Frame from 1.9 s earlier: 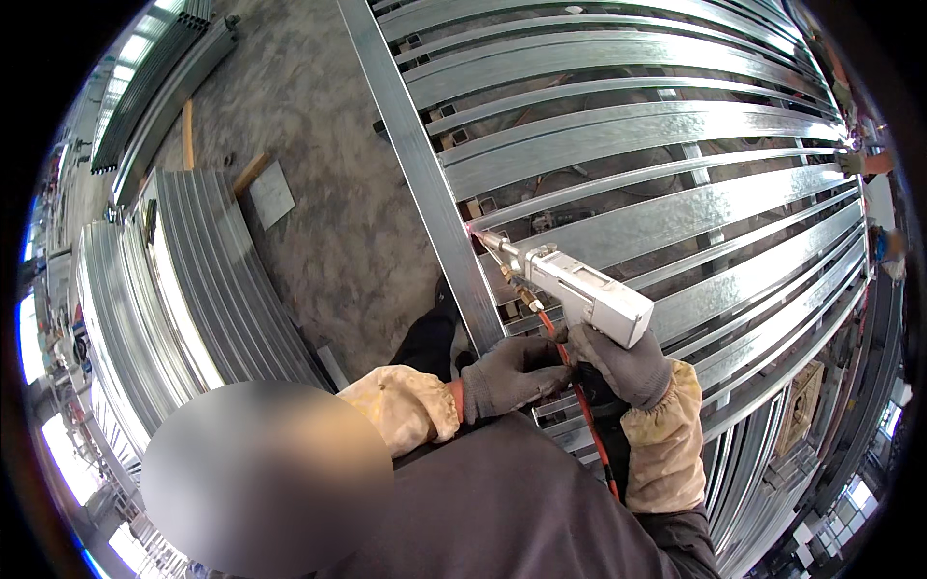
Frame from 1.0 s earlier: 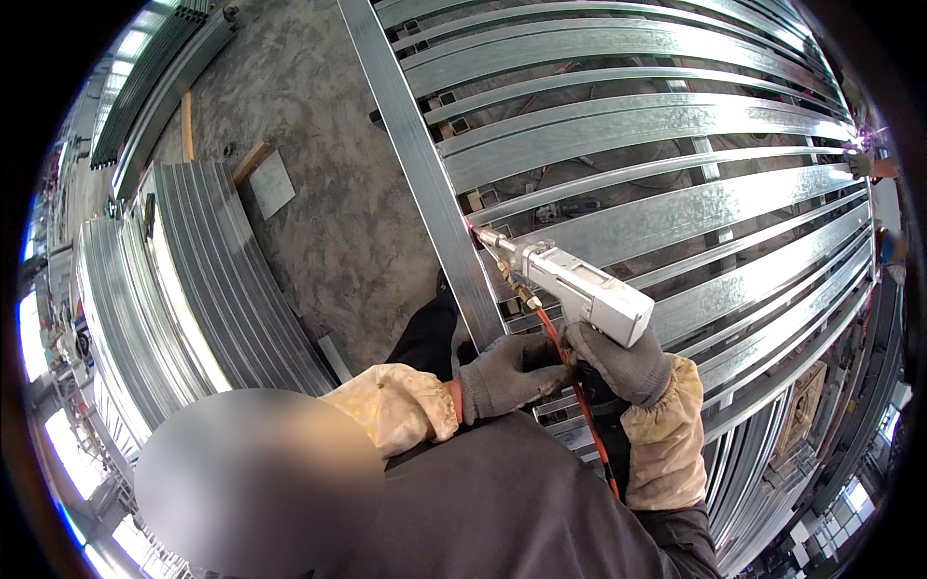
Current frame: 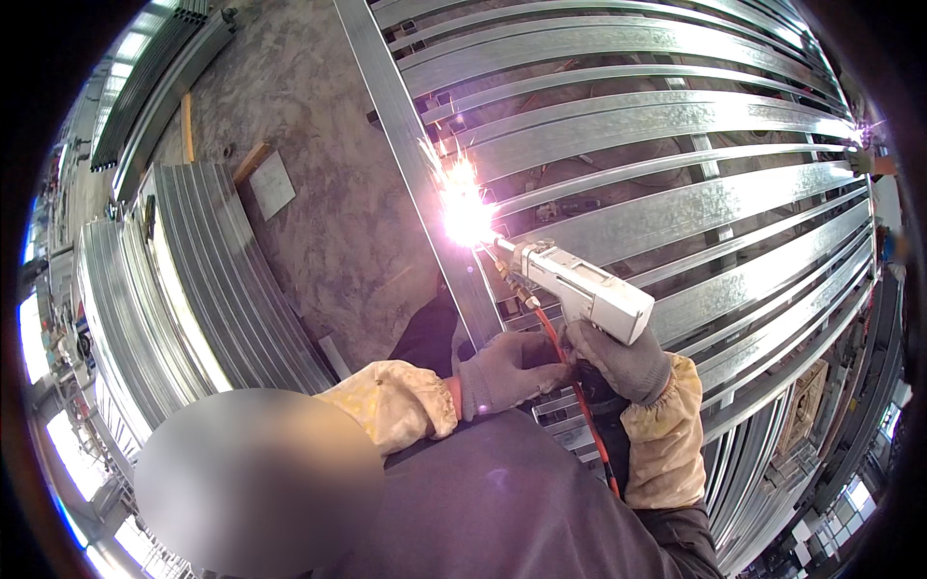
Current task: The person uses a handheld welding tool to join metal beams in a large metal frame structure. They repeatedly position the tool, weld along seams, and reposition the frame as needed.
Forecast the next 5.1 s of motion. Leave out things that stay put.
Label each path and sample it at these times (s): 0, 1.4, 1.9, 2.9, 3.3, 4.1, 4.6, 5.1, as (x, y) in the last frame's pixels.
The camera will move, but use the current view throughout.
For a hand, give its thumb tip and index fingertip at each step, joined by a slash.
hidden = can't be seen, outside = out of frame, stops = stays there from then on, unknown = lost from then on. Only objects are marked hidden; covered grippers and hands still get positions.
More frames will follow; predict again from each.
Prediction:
silver handheld laser welding gun: (585, 288) (585, 296) (590, 305) (552, 311) (595, 314) (595, 335) (573, 328) (572, 325)
left hand: (570, 368)/(572, 363) (566, 377)/(570, 363) (564, 368)/(571, 359) (537, 333)/(547, 330) (553, 345)/(563, 343) (525, 330)/(533, 341) (504, 314)/(495, 332) (501, 311)/(497, 330)
right hand: (573, 329)/(565, 311) (575, 335)/(568, 307) (577, 345)/(568, 314) (545, 360)/(555, 291) (588, 356)/(587, 318) (596, 377)/(581, 352) (566, 354)/(554, 338) (567, 354)/(554, 341)

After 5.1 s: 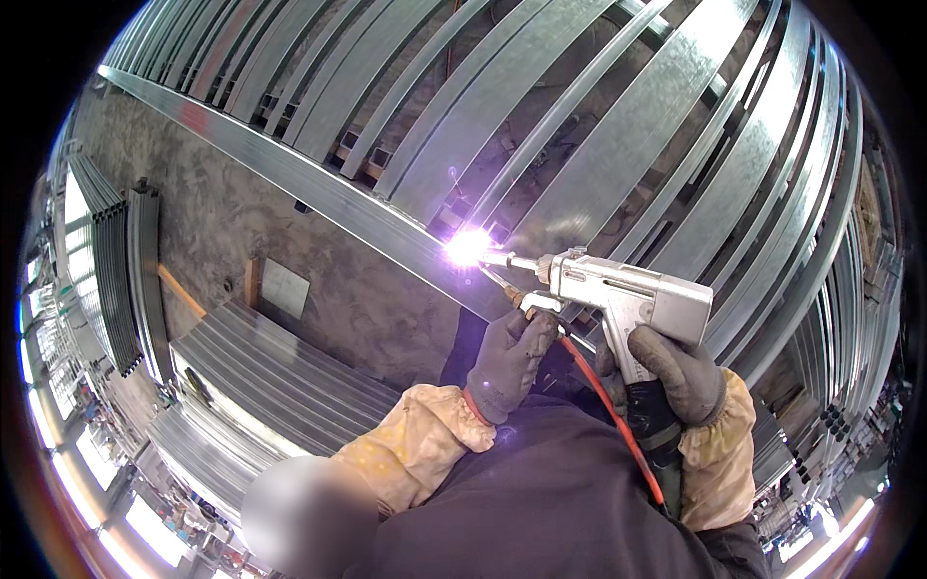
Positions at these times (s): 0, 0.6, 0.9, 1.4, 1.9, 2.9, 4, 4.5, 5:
silver handheld laser welding gun: (623, 291) (621, 289) (620, 288) (621, 288) (621, 288) (621, 287) (653, 299) (693, 406) (651, 548)
left hand: (545, 312)/(551, 332) (540, 315)/(555, 326) (542, 312)/(549, 327) (545, 313)/(552, 327) (544, 313)/(548, 327) (541, 315)/(551, 320) (560, 319)/(572, 337) (493, 347)/(557, 283) outside/(604, 524)
right hand: (631, 335)/(613, 318) (631, 334)/(609, 322) (627, 337)/(609, 319) (629, 338)/(610, 317) (627, 339)/(608, 312) (626, 336)/(610, 310) (665, 359)/(637, 331) (733, 451)/(669, 424) (684, 518)/(629, 527)

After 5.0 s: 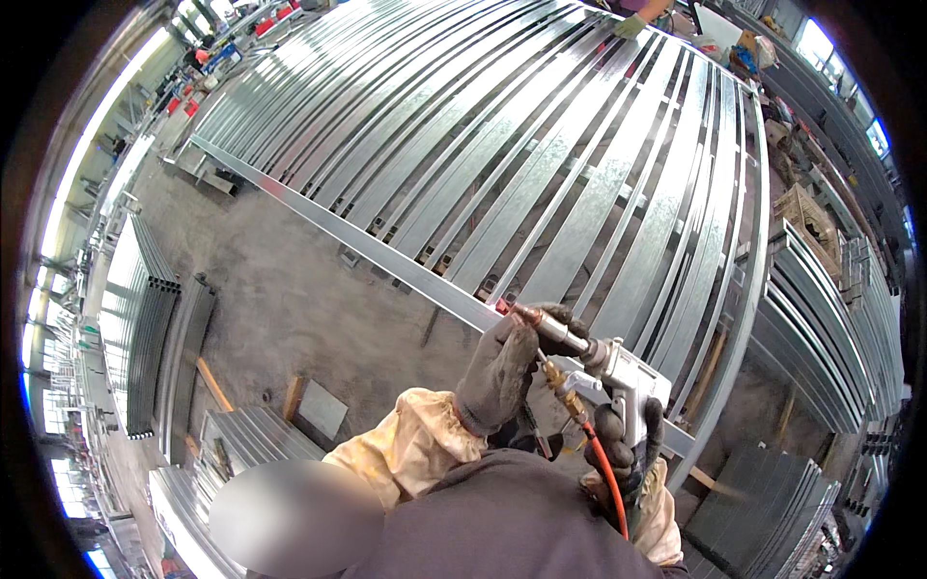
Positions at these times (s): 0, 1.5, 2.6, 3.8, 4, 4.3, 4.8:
silver handheld laser welding gun: (620, 372) hidden (498, 235) (490, 242) stops
left hand: (520, 324)/(559, 312) (461, 251)/(474, 231) (439, 254)/(445, 237) (465, 298)/(455, 263) (465, 300)/(457, 265) (466, 299)/(457, 260) (467, 299)/(458, 256)
right hand: (658, 395)/(612, 395) (769, 190)/(772, 207) (505, 241)/(500, 245) (496, 246)/(490, 253) (497, 247)/(488, 251) (498, 248)/(491, 252) (502, 250)/(497, 258)

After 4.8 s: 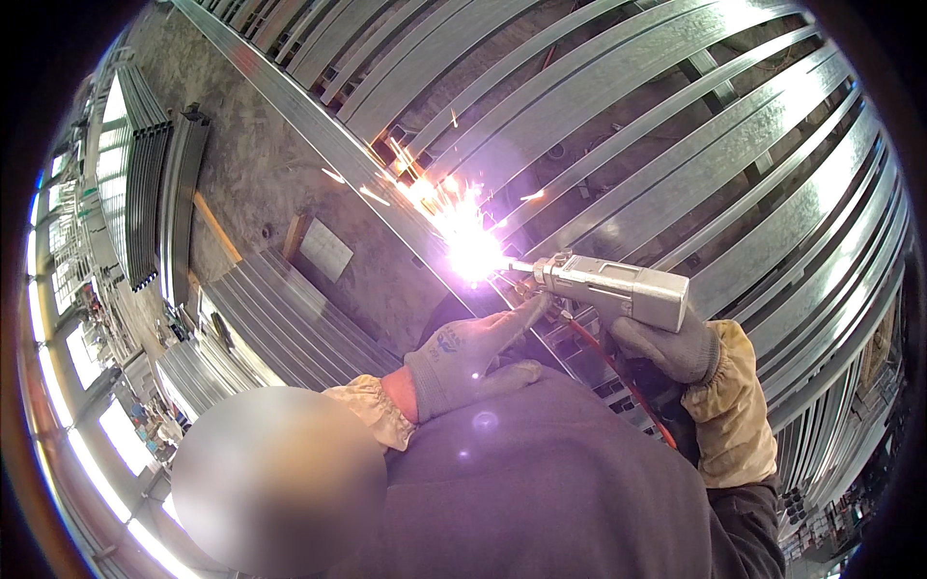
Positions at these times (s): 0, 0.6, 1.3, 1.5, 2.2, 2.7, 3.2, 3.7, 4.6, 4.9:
silver handheld laser welding gun: (610, 288) (612, 294) (589, 231) (564, 207) (512, 164) (512, 167) (518, 169) (525, 174) (549, 190) (522, 157)
left hand: (530, 377)/(541, 284) (533, 378)/(548, 292) (472, 121)/(457, 103) (470, 117)/(451, 105) (466, 119)/(455, 106) (464, 123)/(448, 109) (464, 120)/(447, 106) (467, 120)/(448, 108) (466, 109)/(451, 100) (373, 35)/(365, 27)
right hand: (614, 326)/(601, 301) (619, 336)/(603, 307) (586, 282)/(571, 251) (555, 250)/(542, 224) (510, 195)/(508, 211) (509, 199)/(505, 203) (513, 204)/(513, 211) (520, 209)/(518, 214) (542, 235)/(536, 204) (509, 205)/(501, 179)

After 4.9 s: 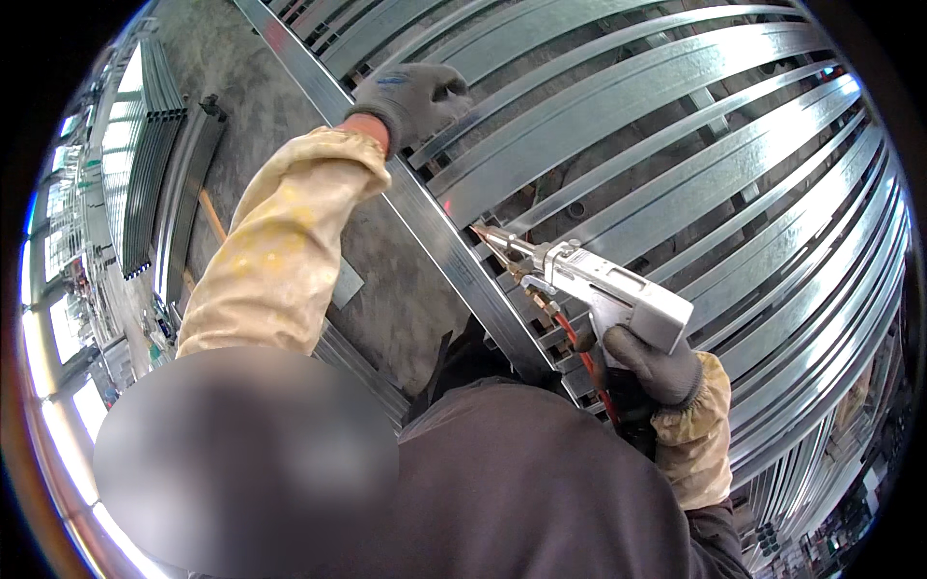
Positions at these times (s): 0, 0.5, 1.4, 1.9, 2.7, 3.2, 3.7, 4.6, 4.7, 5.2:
silver handheld laser welding gun: (614, 289) (560, 210) (533, 190) (532, 186) (537, 189) (541, 195) (544, 199) (681, 321) (702, 341) (680, 383)
left hand: (469, 103)/(457, 87) (494, 135)/(480, 121) (492, 129)/(474, 114) (494, 131)/(473, 115) (490, 132)/(471, 116) (490, 129)/(469, 117) (491, 127)/(473, 117) (362, 142)/(365, 131) (361, 204)/(359, 198) (443, 58)/(434, 43)
right hand: (603, 332)/(590, 299) (551, 251)/(542, 219) (524, 227)/(518, 207) (524, 220)/(519, 213) (526, 223)/(522, 233) (534, 228)/(521, 199) (538, 235)/(523, 202) (655, 371)/(651, 325) (673, 386)/(678, 335) (636, 425)/(662, 384)

